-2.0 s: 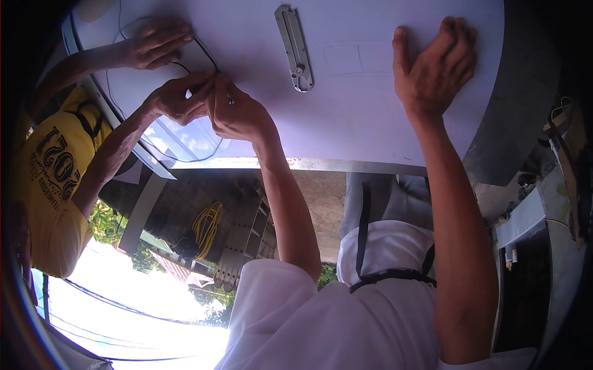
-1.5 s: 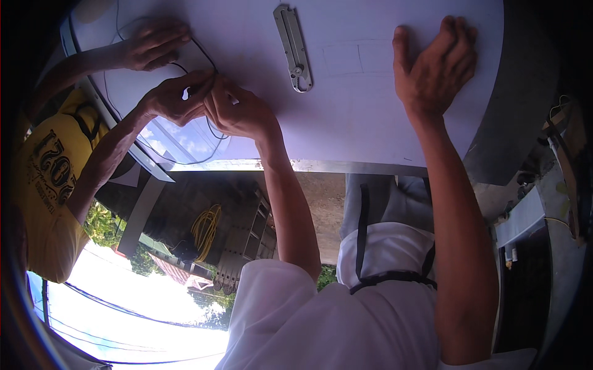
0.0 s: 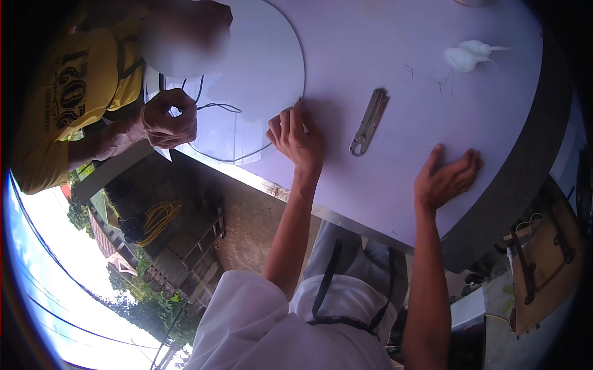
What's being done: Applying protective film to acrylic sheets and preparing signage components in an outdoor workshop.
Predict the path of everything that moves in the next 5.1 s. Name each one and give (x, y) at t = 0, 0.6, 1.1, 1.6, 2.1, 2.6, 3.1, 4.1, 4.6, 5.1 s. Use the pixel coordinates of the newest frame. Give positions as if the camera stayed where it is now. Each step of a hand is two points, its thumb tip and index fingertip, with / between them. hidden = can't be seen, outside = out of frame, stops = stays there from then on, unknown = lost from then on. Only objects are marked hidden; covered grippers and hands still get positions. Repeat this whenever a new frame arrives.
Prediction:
thin black wire: (221, 160) (167, 125) (165, 153) (212, 101) (251, 75) (103, 116) (223, 86) (184, 110) (189, 101) (198, 79)
left hand: (298, 112)/(300, 107) (300, 108)/(292, 107) (163, 239)/(161, 237) (254, 217)/(255, 217) (273, 215)/(274, 214) (100, 188)/(102, 184) (181, 153)/(184, 153) stops
right hand: (437, 145)/(470, 148) (449, 138)/(479, 143) (460, 128)/(485, 134) unknown

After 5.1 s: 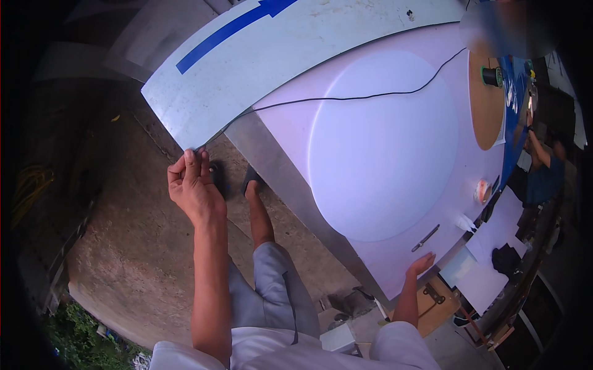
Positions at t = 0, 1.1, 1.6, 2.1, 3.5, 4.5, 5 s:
thin black wire: (357, 98) (353, 98) (365, 99) (364, 99) (355, 87) (356, 80) (335, 49)
left hand: (187, 153)/(188, 157) (179, 153)/(188, 152) (176, 156)/(183, 154) stops

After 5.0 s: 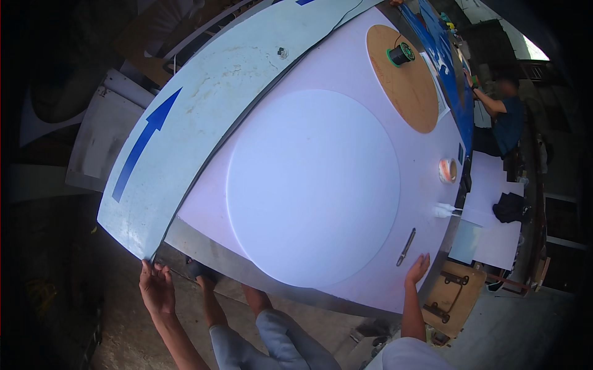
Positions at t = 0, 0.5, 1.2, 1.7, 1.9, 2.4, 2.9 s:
thin black wire: (239, 118) (239, 120) (231, 114) (209, 137) (212, 129) (253, 77) (261, 62)
left hand: (141, 264)/(146, 258) (140, 264)/(146, 259) (143, 261)/(152, 261) (142, 258)/(157, 259) (142, 244)/(160, 242) (152, 234)/(170, 233) (149, 233)/(168, 227)
right hand: (423, 255)/(429, 253) (422, 255)/(428, 254) (424, 256)/(430, 254) (425, 251)/(429, 249) (405, 252)/(408, 245) (320, 252)/(334, 240) (201, 241)/(189, 229)

